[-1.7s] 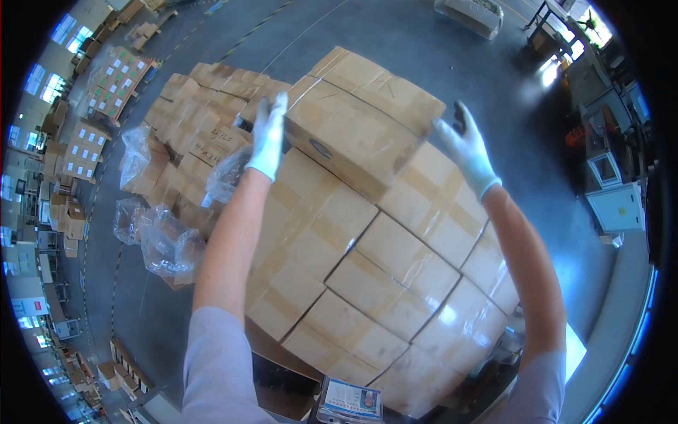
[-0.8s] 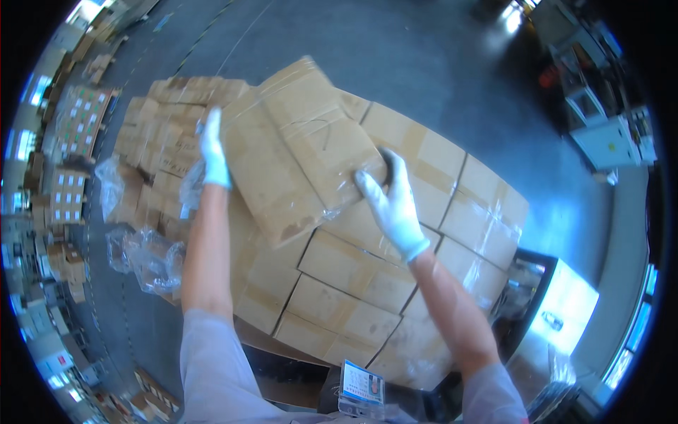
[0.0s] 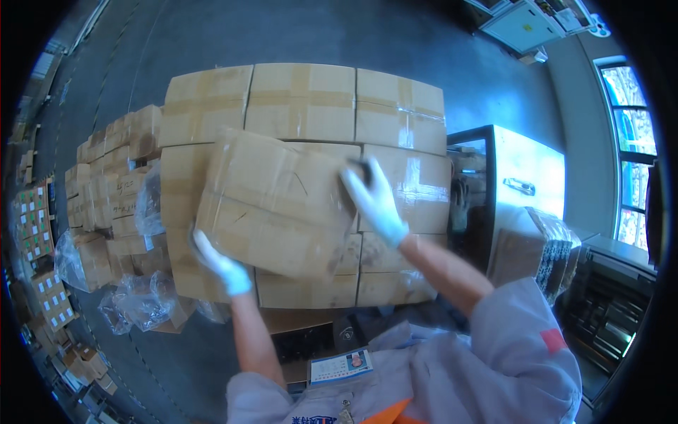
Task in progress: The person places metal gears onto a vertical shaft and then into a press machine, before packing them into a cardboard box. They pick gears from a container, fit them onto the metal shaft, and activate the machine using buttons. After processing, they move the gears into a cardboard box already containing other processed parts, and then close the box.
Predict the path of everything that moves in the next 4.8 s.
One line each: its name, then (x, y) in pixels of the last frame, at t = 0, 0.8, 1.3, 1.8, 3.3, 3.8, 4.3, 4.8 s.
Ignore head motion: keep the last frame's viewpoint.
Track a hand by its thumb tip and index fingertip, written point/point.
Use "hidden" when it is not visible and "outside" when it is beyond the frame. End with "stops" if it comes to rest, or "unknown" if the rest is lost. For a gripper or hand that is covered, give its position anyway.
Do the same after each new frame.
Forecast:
taped cardboard box: (278, 204) (421, 302) (426, 314) (530, 374) hidden hidden hidden hidden
assembled rotor with shaft: hidden hidden hidden (585, 344) (587, 308) (569, 362) (509, 417) (501, 417)
copper commutator ring: hidden hidden hidden hidden (565, 310) (580, 305) (576, 291) (574, 286)
left hand: (197, 235)/(200, 216) (326, 322)/(304, 313) (290, 305)/(264, 295) (524, 358)/(534, 351) (567, 311)/(564, 309) (578, 306)/(579, 304) (574, 291)/(577, 290) (571, 286)/(577, 286)
right hand: (343, 174)/(350, 163) (412, 218)/(411, 212) (436, 279)/(459, 258) (503, 362)/(504, 355) (585, 298)/(585, 300) (549, 354)/(549, 351) (501, 411)/(498, 417) (495, 409)/(493, 415)

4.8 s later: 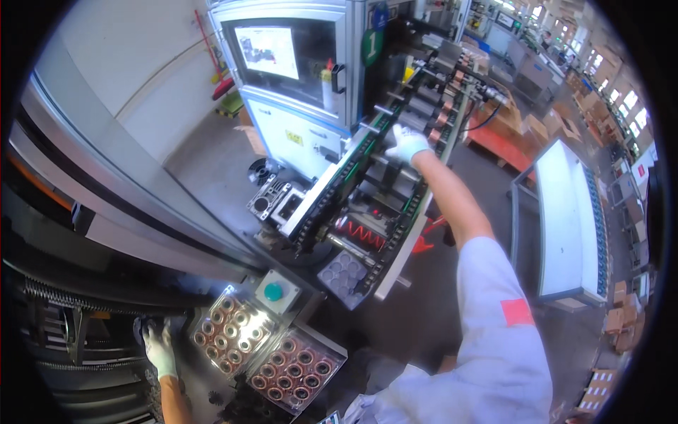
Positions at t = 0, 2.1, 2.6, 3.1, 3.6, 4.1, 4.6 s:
black plastic toothed end cap: hidden (116, 326) (130, 326) hidden hidden hidden hidden
gear-shaped steel rotor core: hidden outside (133, 383) (116, 318) (131, 325) stops
black plastic toothed end cap: hidden hidden hidden hidden (221, 407) (119, 347) (116, 316)
left hand: (163, 332)/(148, 323) outside (144, 386)/(132, 389) (122, 317)/(108, 313) (145, 389)/(138, 386) outside outside
right hand: (388, 152)/(396, 131) (120, 324)/(111, 312) (141, 326)/(134, 309) (248, 396)/(239, 392) (229, 390)/(225, 388) (141, 334)/(133, 326) (125, 300)/(118, 294)

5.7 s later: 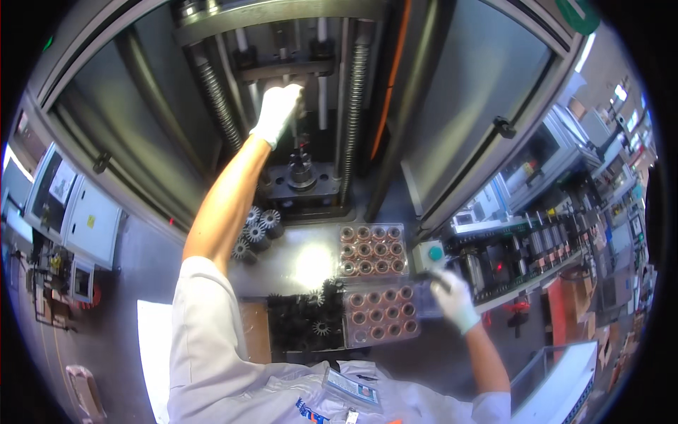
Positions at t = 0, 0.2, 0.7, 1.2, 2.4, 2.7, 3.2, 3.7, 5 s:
yellow utility knife: hidden hidden (173, 420) (173, 420) outside outside outside outside (175, 411)
left hand: (300, 83)/(302, 99) (302, 133)/(277, 116) (229, 403)/(206, 390) outside outside outside outside outside outside
right hand: (435, 286)/(435, 271) (444, 249)/(444, 233) (437, 240)/(430, 228) (383, 277)/(375, 264) outside outside outside outside outside

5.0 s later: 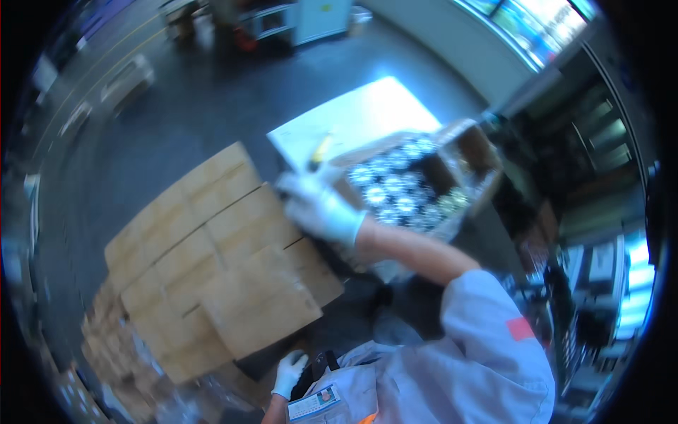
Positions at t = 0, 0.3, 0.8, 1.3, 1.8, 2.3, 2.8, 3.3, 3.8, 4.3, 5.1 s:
copper commutator ring: hidden hidden (535, 248) (544, 243) (532, 174) (546, 170) (544, 163) (540, 164) (551, 168) (551, 168) hidden
assembled rotor with shaft: hidden hidden (555, 168) (555, 168) (548, 166) (557, 181) (572, 308) (564, 315) hidden hidden hidden
black plastic toothed end cap: hidden hidden hidden hidden hidden hidden hidden hidden hidden (531, 206) (568, 160)
gear-shaped steel rotor core: hidden hidden hidden hidden (515, 134) (515, 134) (515, 134) (515, 134) (515, 134) (507, 124) (538, 148)
left hand: (305, 358)/(302, 354) (418, 296)/(416, 285) (524, 260)/(528, 253) (538, 243)/(532, 240) (524, 177)/(518, 178) (537, 170)/(535, 167) (536, 164)/(537, 161) (529, 168)/(534, 160) (535, 160)/(540, 151) (496, 138)/(502, 131) (526, 151)/(529, 141)
right hand: (294, 208)/(283, 194) (462, 265)/(462, 252) (526, 281)/(526, 275) (522, 266)/(516, 264) (549, 162)/(557, 168) (554, 177)/(552, 179) (566, 305)/(569, 313) (560, 310)/(564, 319) (541, 221)/(539, 214) (537, 210)/(534, 206) (568, 173)/(568, 166)

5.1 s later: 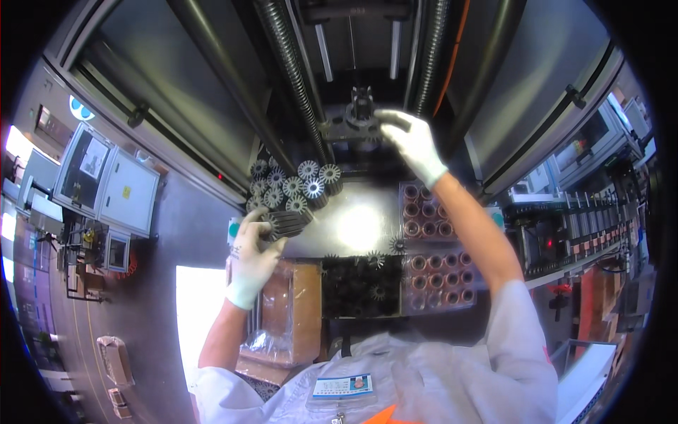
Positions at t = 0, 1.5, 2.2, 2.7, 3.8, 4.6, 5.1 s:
gear-shaped steel rotor core: (284, 224) (363, 121) stops
black plastic toothed end cap: hidden hidden (364, 251) (365, 253) (361, 104) (364, 110) (364, 110)
steel shaft: hidden hidden (294, 298) (295, 298) (235, 280) (349, 39) (358, 45)
left hand: (283, 242)/(269, 230) (356, 140)/(349, 121) (308, 311)/(283, 295) (302, 311)/(285, 295) (252, 290)/(251, 284) (367, 41)/(367, 50) (364, 73)/(333, 53)
right hand: (385, 132)/(376, 118) (361, 278)/(351, 264) (381, 253)/(372, 242) (381, 253)/(380, 246) (377, 106)/(369, 91) (477, 242)/(475, 228) (516, 218)/(516, 201)

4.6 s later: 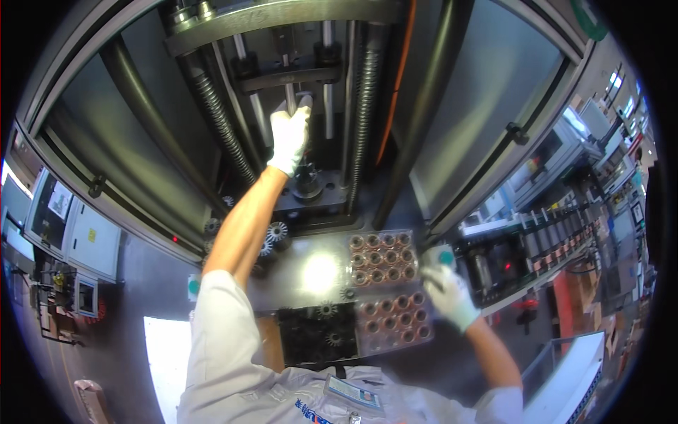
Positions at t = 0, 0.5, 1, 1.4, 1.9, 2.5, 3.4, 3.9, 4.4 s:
left hand: (308, 99)/(309, 109) (303, 137)/(275, 115) (248, 399)/(241, 387) outside outside outside outside outside outside
right hand: (428, 284)/(425, 271) (466, 255)/(466, 238) (452, 256)/(448, 247) (349, 400)/(333, 397) outside outside outside outside outside

